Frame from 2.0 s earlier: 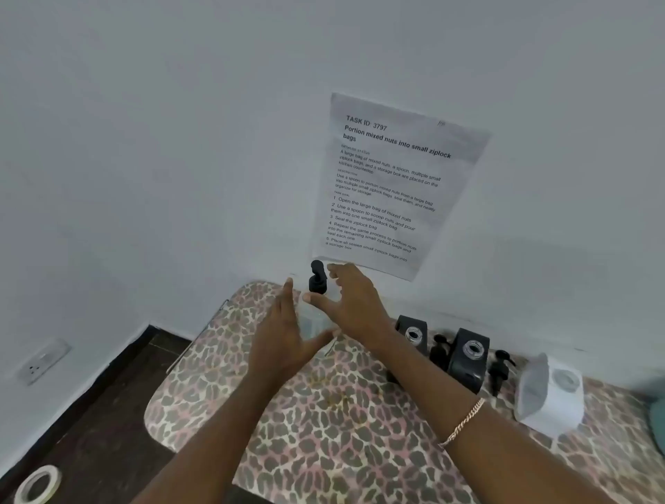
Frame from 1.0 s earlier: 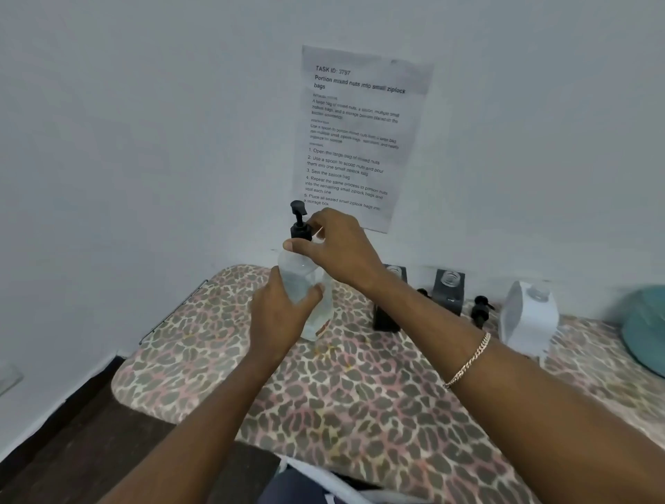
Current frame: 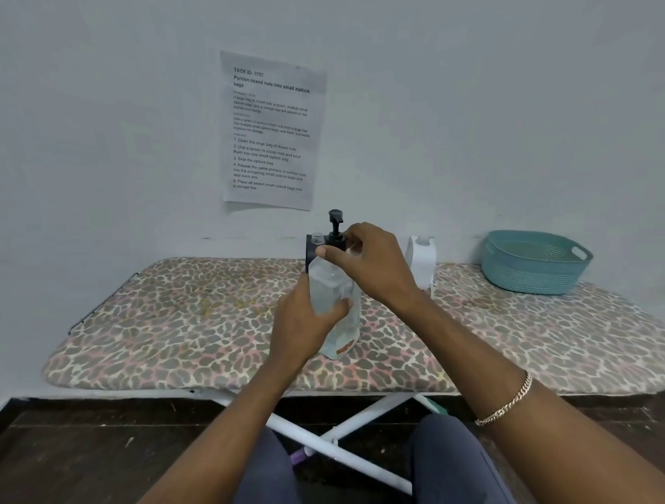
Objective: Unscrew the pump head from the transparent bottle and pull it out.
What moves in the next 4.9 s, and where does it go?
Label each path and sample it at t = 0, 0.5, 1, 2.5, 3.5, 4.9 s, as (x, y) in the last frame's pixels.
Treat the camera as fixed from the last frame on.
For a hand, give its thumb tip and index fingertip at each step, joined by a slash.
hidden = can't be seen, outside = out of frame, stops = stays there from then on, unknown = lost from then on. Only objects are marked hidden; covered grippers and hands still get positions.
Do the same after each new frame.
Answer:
left hand: (349, 294)/(325, 276) (352, 306)/(329, 297) (351, 305)/(331, 292) (352, 307)/(329, 295) (350, 308)/(329, 296) (353, 307)/(330, 291)
right hand: (320, 247)/(345, 254) (321, 247)/(350, 250) (334, 248)/(335, 233) (326, 246)/(345, 220) (341, 248)/(342, 229) (342, 246)/(346, 222)

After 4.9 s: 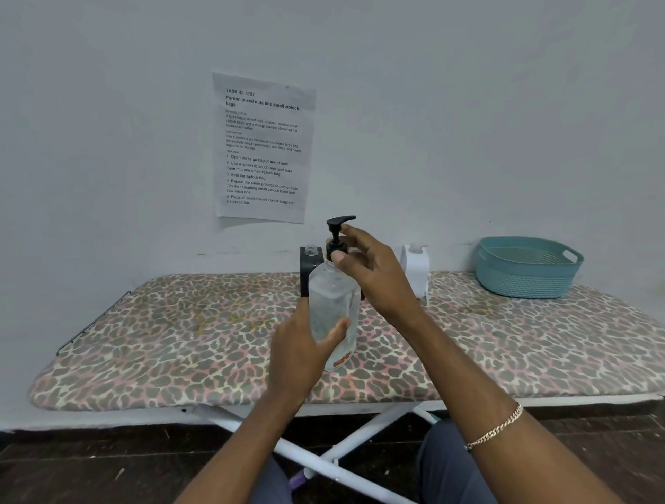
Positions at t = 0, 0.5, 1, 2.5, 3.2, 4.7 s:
black pump head with tube: (337, 246) (341, 225) (359, 150) (203, 236) (211, 291) (214, 299)
left hand: (346, 314)/(323, 300) (345, 316)/(323, 299) (359, 302)/(319, 266) (223, 307)/(214, 313) (216, 346)/(205, 345) (324, 280)/(300, 276)
right hand: (333, 254)/(337, 230) (338, 238)/(343, 216) (357, 165)/(362, 138) (201, 237)/(212, 234) (219, 291)/(223, 290) (323, 239)/(337, 222)

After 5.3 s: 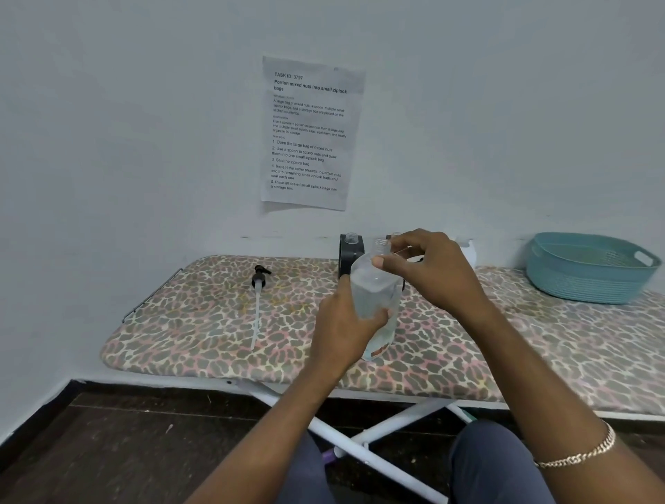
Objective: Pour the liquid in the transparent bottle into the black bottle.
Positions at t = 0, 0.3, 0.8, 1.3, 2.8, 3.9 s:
transparent plastic bottle: (375, 301) (354, 290) (314, 279) (314, 278) (349, 283) (338, 292)
black dispenser bottle: (349, 256) (349, 256) (350, 260) (353, 262) (420, 315) (406, 319)
left hand: (390, 306)/(361, 277) (370, 292)/(341, 264) (328, 281)/(300, 260) (328, 281)/(300, 263) (357, 300)/(336, 278) (342, 320)/(337, 277)
right hand: (377, 258)/(387, 247) (373, 241)/(377, 237) (335, 251)/(359, 258) (345, 262)/(363, 268) (405, 323)/(425, 303) (392, 331)/(409, 311)

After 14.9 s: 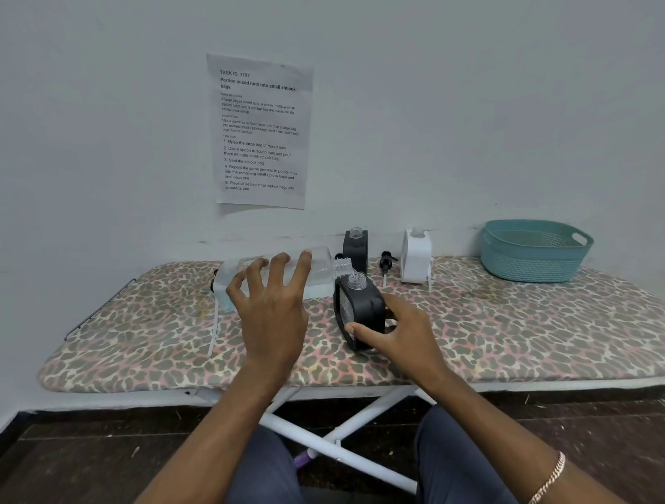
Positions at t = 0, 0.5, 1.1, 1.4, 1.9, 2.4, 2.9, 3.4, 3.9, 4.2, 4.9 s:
left hand: (276, 304)/(297, 256) (276, 304)/(296, 256) (275, 305)/(295, 256) (275, 305)/(295, 256) (275, 306)/(297, 257) (276, 305)/(297, 257) (276, 305)/(296, 257) (276, 305)/(296, 257) (275, 305)/(296, 255) (276, 304)/(297, 256) (304, 299)/(287, 255)

